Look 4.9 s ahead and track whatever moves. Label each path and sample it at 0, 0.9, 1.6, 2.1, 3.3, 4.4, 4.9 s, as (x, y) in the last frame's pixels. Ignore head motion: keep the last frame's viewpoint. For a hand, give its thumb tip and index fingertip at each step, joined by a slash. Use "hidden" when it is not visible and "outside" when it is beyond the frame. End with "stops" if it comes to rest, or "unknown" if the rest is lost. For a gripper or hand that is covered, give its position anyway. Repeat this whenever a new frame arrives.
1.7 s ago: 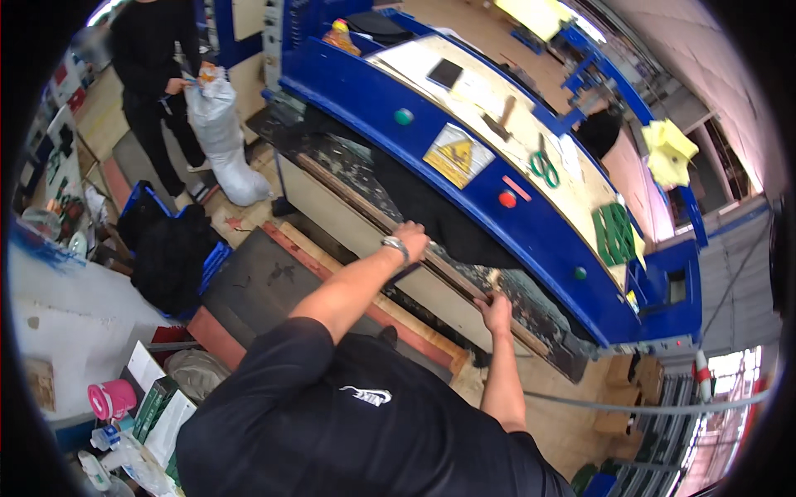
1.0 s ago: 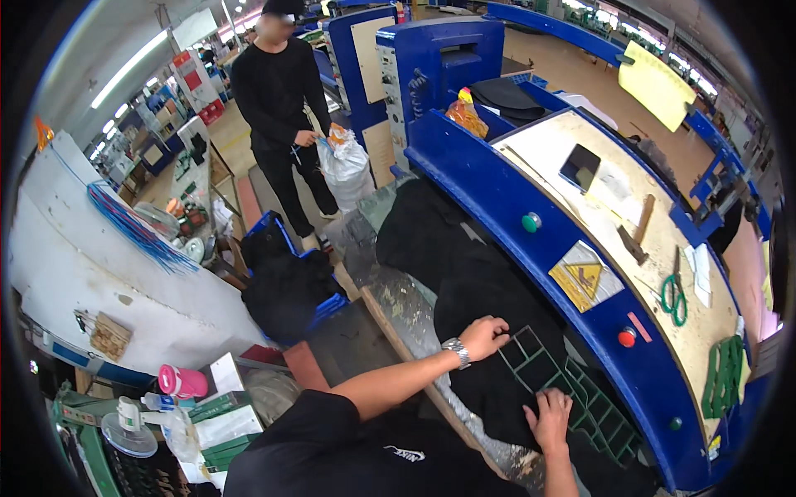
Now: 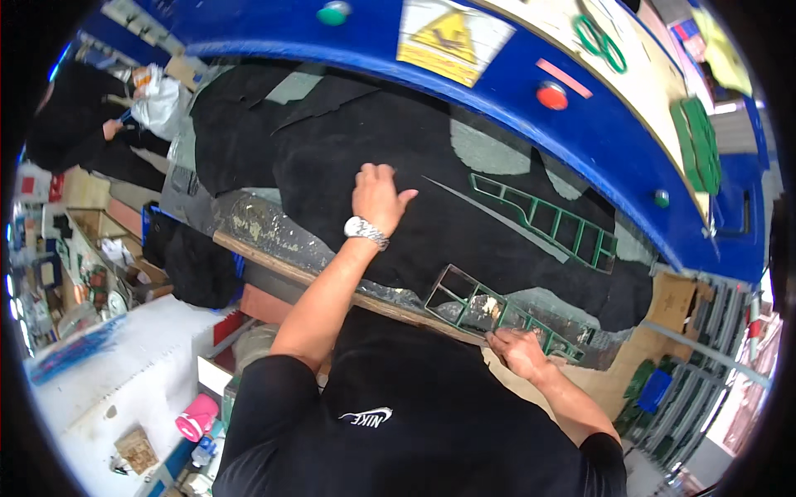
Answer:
green metal cutting die: (549, 221) (549, 221) (549, 221) (546, 215) (552, 219) (438, 281) (438, 281)
tapered black leather strip: (473, 230) (435, 266) (320, 246) (324, 228) stops
tapered black leather strip: hidden hidden hidden hidden (347, 354) (323, 290) (351, 221)
left hand: (409, 192)/(390, 176) (353, 242)/(345, 254) (288, 314)/(290, 316) (398, 226)/(398, 214) (295, 426)/(252, 352) (293, 303)/(279, 276) (312, 301)/(318, 285)
right hand: (496, 348)/(490, 335) (490, 279)/(490, 274) (379, 129)/(389, 123) (543, 235)/(556, 196) (543, 228)/(550, 191) (304, 285)/(308, 280) (378, 123)/(386, 125)

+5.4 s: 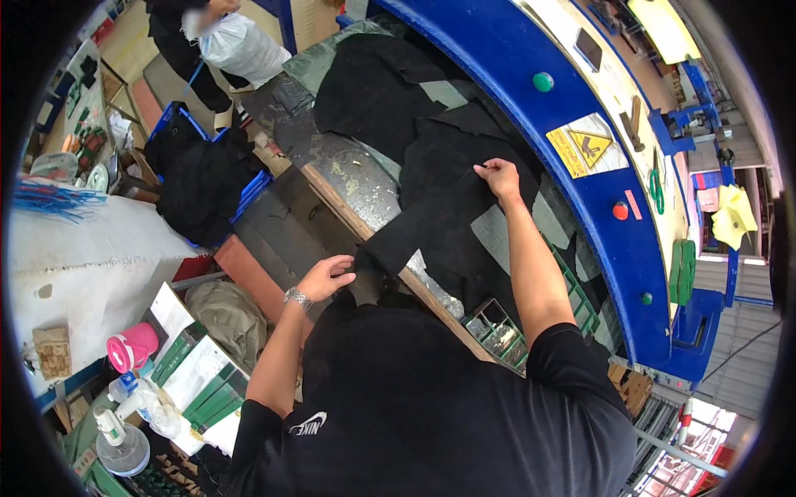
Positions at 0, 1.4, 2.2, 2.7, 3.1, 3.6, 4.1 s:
tapered black leather strip: (425, 221) (362, 428) (329, 485) (330, 475) stops
tapered black leather strip: (425, 219) (370, 481) (333, 490) (331, 477) stops
left hand: (353, 276)/(350, 261) (376, 342)/(362, 317) (353, 438)/(349, 432) (355, 438)/(356, 429) (378, 432)/(377, 427) (332, 423)/(334, 418) (421, 305)/(417, 304)
right hand: (475, 169)/(484, 172) (375, 464)/(356, 483) outside/(273, 496) (281, 478)/(276, 480) (342, 427)/(334, 425) (379, 358)/(371, 346) (544, 322)/(548, 318)

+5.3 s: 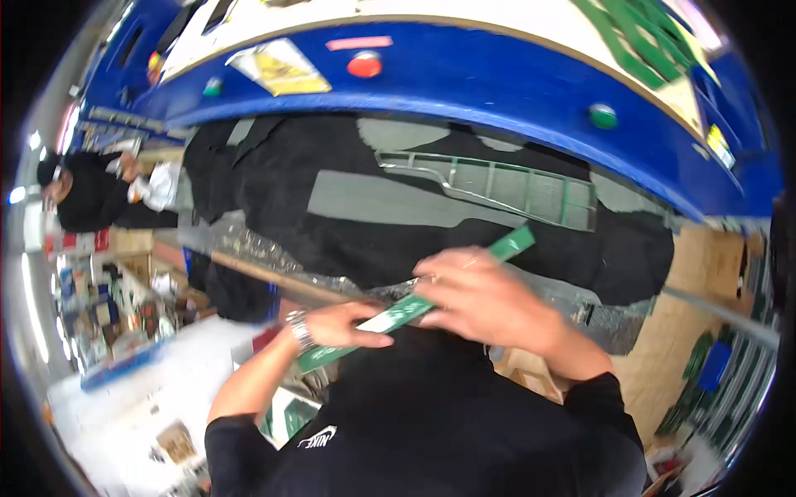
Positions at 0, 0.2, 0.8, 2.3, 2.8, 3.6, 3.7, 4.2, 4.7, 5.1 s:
green metal cutting die: (410, 306) (326, 321) (258, 382) (246, 442) (275, 436) (291, 428) (289, 429) (289, 429) (289, 429) hidden
green metal cutting die: (491, 186) (491, 186) (307, 241) (242, 434) (269, 430) (283, 423) (288, 425) (288, 425) (288, 425) hidden
left hand: (393, 340)/(398, 321) (326, 396)/(324, 375) (294, 390)/(283, 374) (260, 418)/(269, 417) (324, 429)/(326, 420) (397, 409)/(397, 392) (395, 410)/(397, 395) (358, 406)/(358, 401) (284, 348)/(286, 343) (262, 213)/(234, 198)
right hand: (431, 315)/(430, 292) (508, 209)/(516, 186) (358, 258)/(374, 254) (259, 424)/(258, 422) (280, 414)/(279, 411) (288, 409)/(287, 401) (286, 408)/(284, 400) (311, 331)/(310, 323) (440, 321)/(449, 319) (439, 329)/(449, 332)

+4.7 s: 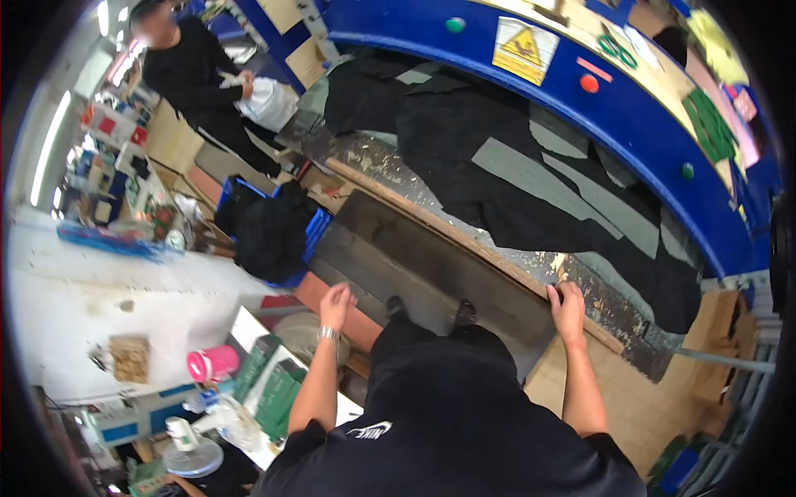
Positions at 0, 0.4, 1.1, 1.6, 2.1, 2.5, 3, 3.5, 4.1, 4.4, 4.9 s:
large black leather hide: (479, 168) (479, 168) (478, 168) (546, 198) (558, 195) (519, 187) (519, 187) (524, 186) (611, 195) (611, 366) (513, 486)
left hand: (349, 289)/(350, 285) (410, 140)/(380, 117) (423, 119)/(414, 106) (606, 189)/(614, 177) (459, 113)/(455, 113) (448, 127)/(436, 117) (475, 144)/(451, 114) (524, 168)/(520, 159) (598, 271)/(624, 259) (572, 394)/(629, 388) (588, 303)/(581, 295)
right hand: (552, 287)/(558, 289) (549, 294)/(555, 301) (606, 249)/(633, 253) (598, 257)/(614, 253) (549, 156)/(552, 159) (616, 226)/(642, 235) (612, 249)/(622, 252) (561, 182)/(564, 180) (618, 249)/(610, 240) (585, 391)/(582, 381) (501, 496)/(495, 494)

